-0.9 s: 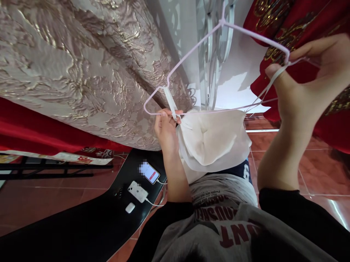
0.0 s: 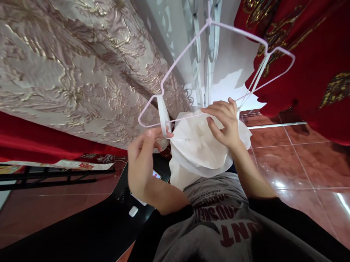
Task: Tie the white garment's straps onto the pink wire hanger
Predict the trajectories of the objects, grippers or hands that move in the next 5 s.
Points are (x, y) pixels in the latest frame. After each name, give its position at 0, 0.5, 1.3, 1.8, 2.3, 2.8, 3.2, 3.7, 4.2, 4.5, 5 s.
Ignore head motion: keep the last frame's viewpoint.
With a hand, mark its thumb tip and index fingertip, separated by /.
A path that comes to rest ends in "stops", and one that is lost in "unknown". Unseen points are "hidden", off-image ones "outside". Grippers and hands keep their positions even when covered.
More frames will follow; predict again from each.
pink wire hanger: (212, 67) (214, 67) (209, 70) (215, 71) (213, 72) (225, 70) (223, 75) (224, 72) (224, 67) (223, 65) (212, 75)
white strappy garment: (203, 146) (195, 143) (207, 142) (214, 138) (213, 140) (213, 149) (206, 154) (204, 159) (213, 157) (205, 158) (189, 147)
left hand: (148, 128)/(165, 129) (118, 122)/(119, 111) (167, 112)/(167, 114) (170, 113)/(170, 115) (172, 115)/(171, 116) (182, 117)/(180, 119) (157, 131)/(143, 123) (133, 119)/(135, 111) (181, 122)/(148, 79) (165, 102)/(159, 87) (158, 114)/(170, 118)
right hand: (209, 119)/(199, 112) (210, 118)/(202, 111) (242, 98)/(240, 90) (307, 61)/outside (286, 71)/(332, 21) (243, 116)/(237, 100) (229, 119)/(221, 115) (234, 115)/(222, 114) (232, 117)/(219, 114) (229, 119)/(218, 114) (207, 125)/(204, 113)

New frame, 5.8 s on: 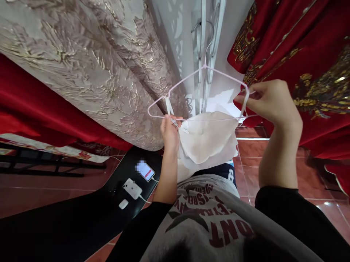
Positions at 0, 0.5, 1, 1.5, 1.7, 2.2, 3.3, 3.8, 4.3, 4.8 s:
pink wire hanger: (205, 93) (207, 95) (209, 93) (206, 93) (201, 94) (200, 92) (199, 93) (206, 94) (213, 94) (214, 94)
white strappy garment: (207, 141) (201, 149) (198, 151) (190, 147) (195, 150) (200, 146) (206, 145) (198, 151) (188, 149) (195, 150)
left hand: (166, 111)/(174, 121) (177, 119)/(184, 123) (178, 134)/(179, 136) (148, 113)/(150, 105) (168, 111)/(178, 115) (171, 108)/(176, 117) (172, 110)/(175, 117) (184, 114)/(188, 118) (156, 116)/(152, 110) (171, 104)/(173, 109)
right hand: (235, 100)/(250, 104) (204, 126)/(200, 120) (206, 123)/(201, 120) (202, 127)/(197, 120) (199, 130)/(195, 119) (214, 125)/(213, 122) (288, 114)/(281, 102) (212, 126)/(207, 113) (218, 122)/(212, 116) (218, 123)/(212, 119)

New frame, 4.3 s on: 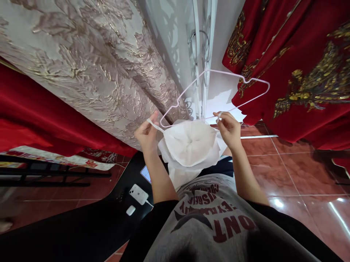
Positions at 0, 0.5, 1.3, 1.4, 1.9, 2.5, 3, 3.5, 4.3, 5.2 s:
pink wire hanger: (211, 95) (211, 95) (205, 96) (205, 96) (205, 95) (205, 96) (206, 95) (199, 95) (201, 95) (209, 95)
white strappy garment: (190, 149) (198, 149) (207, 143) (205, 144) (201, 146) (197, 152) (193, 148) (203, 146) (206, 142) (196, 146)
left hand: (158, 119)/(154, 115) (171, 107)/(173, 112) (158, 115)/(161, 122) (158, 114)/(162, 122) (160, 115)/(163, 122) (161, 124)/(170, 135) (139, 121)/(140, 115) (177, 115)/(181, 121) (178, 115)/(182, 122) (159, 126)/(153, 120)
right hand: (218, 121)/(211, 116) (217, 123)/(211, 118) (252, 96)/(255, 90) (244, 93)/(248, 91) (211, 116)/(207, 111) (213, 119)/(210, 122) (212, 121)/(209, 121) (230, 112)/(232, 103) (263, 87)/(272, 79) (214, 119)/(209, 119)

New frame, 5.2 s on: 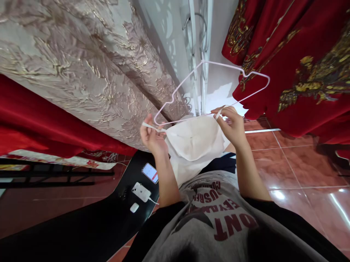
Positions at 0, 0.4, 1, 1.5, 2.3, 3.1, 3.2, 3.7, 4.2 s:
pink wire hanger: (208, 89) (207, 88) (209, 88) (206, 88) (208, 86) (202, 89) (201, 89) (202, 88) (205, 89)
white strappy garment: (196, 144) (197, 147) (203, 143) (212, 139) (200, 143) (194, 144) (197, 144) (202, 141) (202, 141)
left hand: (157, 125)/(150, 118) (171, 107)/(169, 105) (167, 114)/(173, 120) (159, 113)/(167, 119) (180, 120)/(181, 120) (147, 117)/(167, 116) (162, 115)/(173, 118) (175, 114)/(176, 119) (172, 113)/(173, 117)
right hand: (214, 115)/(209, 115) (214, 116)/(210, 115) (215, 117)/(211, 114) (267, 82)/(268, 80) (203, 120)/(200, 114) (200, 128)/(195, 118) (207, 124)/(205, 111) (223, 115)/(227, 110) (238, 101)/(242, 84)

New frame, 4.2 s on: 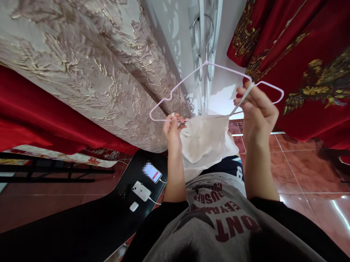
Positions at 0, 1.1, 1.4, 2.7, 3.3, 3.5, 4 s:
white strappy garment: (207, 142) (206, 146) (197, 146) (205, 143) (205, 144) (203, 144) (198, 147)
left hand: (177, 113)/(178, 117) (183, 116)/(183, 119) (169, 125)/(164, 120) (166, 113)/(173, 119) (166, 112)/(173, 119) (166, 113)/(174, 119) (161, 120)/(168, 125)
right hand: (245, 103)/(249, 86) (213, 117)/(207, 113) (210, 118)/(206, 111) (252, 110)/(252, 99) (241, 95)/(254, 87) (215, 117)/(213, 110) (211, 120)/(207, 118)

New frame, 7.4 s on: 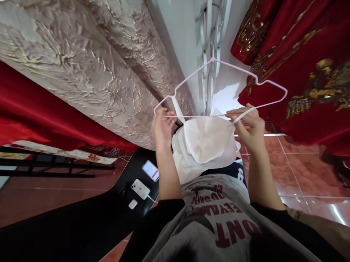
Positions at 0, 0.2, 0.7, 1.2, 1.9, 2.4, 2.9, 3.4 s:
pink wire hanger: (217, 88) (215, 88) (213, 89) (215, 88) (214, 88) (208, 89) stops
white strappy garment: (205, 146) (207, 145) (211, 142) (205, 145) (202, 146) (204, 143) (206, 145) (217, 142)
left hand: (163, 107)/(168, 111) (171, 112)/(173, 116) (165, 110)/(169, 117) (170, 112)/(175, 117) (127, 107)/(140, 100) (169, 111)/(181, 117) (166, 109)/(175, 119) (170, 108)/(177, 120)
right hand: (231, 117)/(224, 119) (237, 117)/(233, 116) (264, 88)/(267, 91) (217, 116)/(212, 113) (212, 122)/(205, 119) (227, 122)/(228, 111) (234, 120)/(230, 120) (300, 110)/(305, 99)

